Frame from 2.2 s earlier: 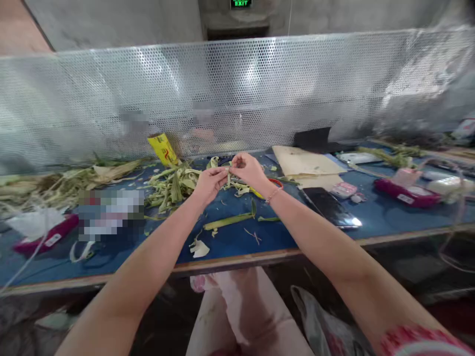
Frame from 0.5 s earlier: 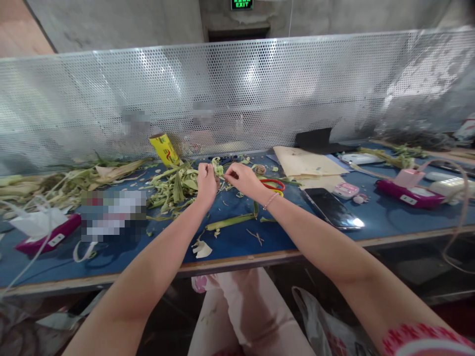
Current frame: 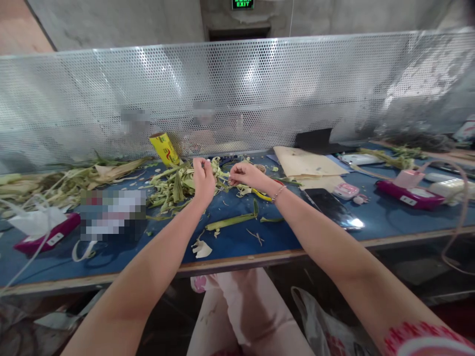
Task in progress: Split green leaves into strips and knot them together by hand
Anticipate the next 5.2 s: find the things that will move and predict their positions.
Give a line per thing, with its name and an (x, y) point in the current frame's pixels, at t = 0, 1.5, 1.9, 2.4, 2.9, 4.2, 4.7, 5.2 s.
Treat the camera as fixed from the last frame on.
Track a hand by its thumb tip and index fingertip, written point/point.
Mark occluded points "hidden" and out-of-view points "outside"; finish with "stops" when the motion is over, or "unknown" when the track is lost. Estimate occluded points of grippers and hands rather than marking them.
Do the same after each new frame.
knotted green leaf strips: (221, 178) (226, 170) (227, 170) (229, 168) (228, 165) (225, 170) stops
right hand: (226, 176)/(231, 178) (236, 158)/(235, 160) (236, 158)/(235, 162) (230, 164)/(239, 171) (230, 160)/(238, 168) (228, 179)/(228, 182) (232, 169)/(234, 166) (231, 175)/(231, 178)

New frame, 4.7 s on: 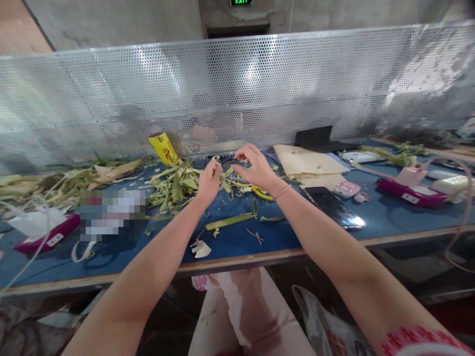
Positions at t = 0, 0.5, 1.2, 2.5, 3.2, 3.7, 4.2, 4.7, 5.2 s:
knotted green leaf strips: (226, 174) (227, 171) (226, 172) (223, 165) (228, 171) (231, 171) (226, 166) stops
left hand: (221, 163)/(220, 172) (223, 175)/(221, 170) (223, 173)/(226, 172) (219, 173)/(223, 173) (225, 172)/(227, 175) (225, 172)/(230, 172) (217, 170)/(222, 168) (220, 165)/(224, 165) (226, 173)/(228, 178)
right hand: (232, 168)/(233, 165) (231, 174)/(231, 177) (232, 173)/(228, 176) (234, 167)/(228, 165) (238, 173)/(231, 175) (245, 174)/(229, 172) (240, 159)/(237, 162) (228, 168)/(228, 176) (230, 168)/(233, 177)

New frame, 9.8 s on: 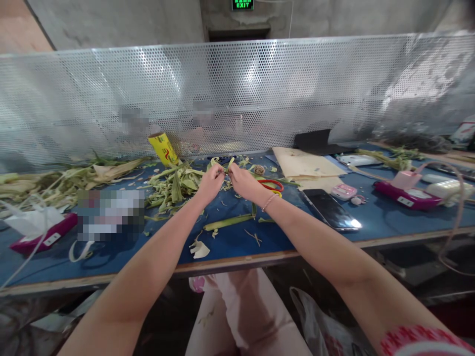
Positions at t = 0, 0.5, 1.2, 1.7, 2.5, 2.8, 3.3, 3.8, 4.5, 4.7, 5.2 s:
right hand: (233, 175)/(227, 175) (229, 171)/(229, 174) (231, 171)/(230, 176) (234, 175)/(228, 177) (229, 172)/(229, 178) (230, 176)/(232, 181) (232, 170)/(232, 177) (229, 172)/(228, 177) (226, 174)/(226, 180) (232, 167)/(229, 172) (231, 172)/(221, 167)

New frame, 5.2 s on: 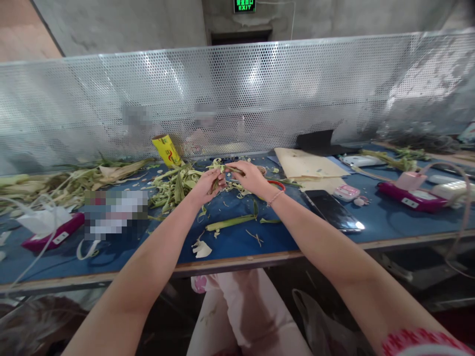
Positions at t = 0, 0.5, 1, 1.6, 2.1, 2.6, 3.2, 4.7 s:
knotted green leaf strips: (224, 172) (226, 172) (227, 173) (229, 165) (230, 166) (226, 172) (230, 178) (241, 183)
left hand: (225, 168)/(224, 173) (227, 177)/(222, 175) (229, 178)/(226, 171) (226, 180)/(228, 163) (219, 168)/(219, 163) (222, 164)/(225, 164) (231, 176)/(228, 178) (244, 188)/(241, 190)
right hand: (233, 172)/(223, 168) (237, 170)/(234, 171) (231, 176)/(227, 176) (228, 172)/(232, 167) (237, 168)/(232, 167) (233, 175)/(225, 173) (235, 179)/(224, 168) (233, 172)/(233, 166)

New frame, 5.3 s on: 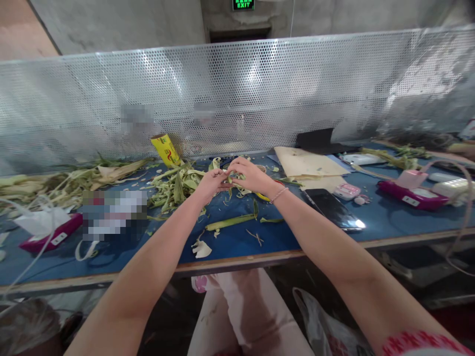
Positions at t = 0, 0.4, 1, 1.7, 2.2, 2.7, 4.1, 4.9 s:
knotted green leaf strips: (229, 179) (227, 175) (227, 169) (226, 166) (228, 170) (227, 171) (229, 168) (228, 175)
right hand: (234, 179)/(226, 176) (230, 176)/(229, 177) (231, 168)/(231, 172) (235, 160)/(229, 162) (226, 174)/(228, 169) (228, 175)/(231, 170) (232, 162)/(228, 163) (229, 174)/(234, 174)

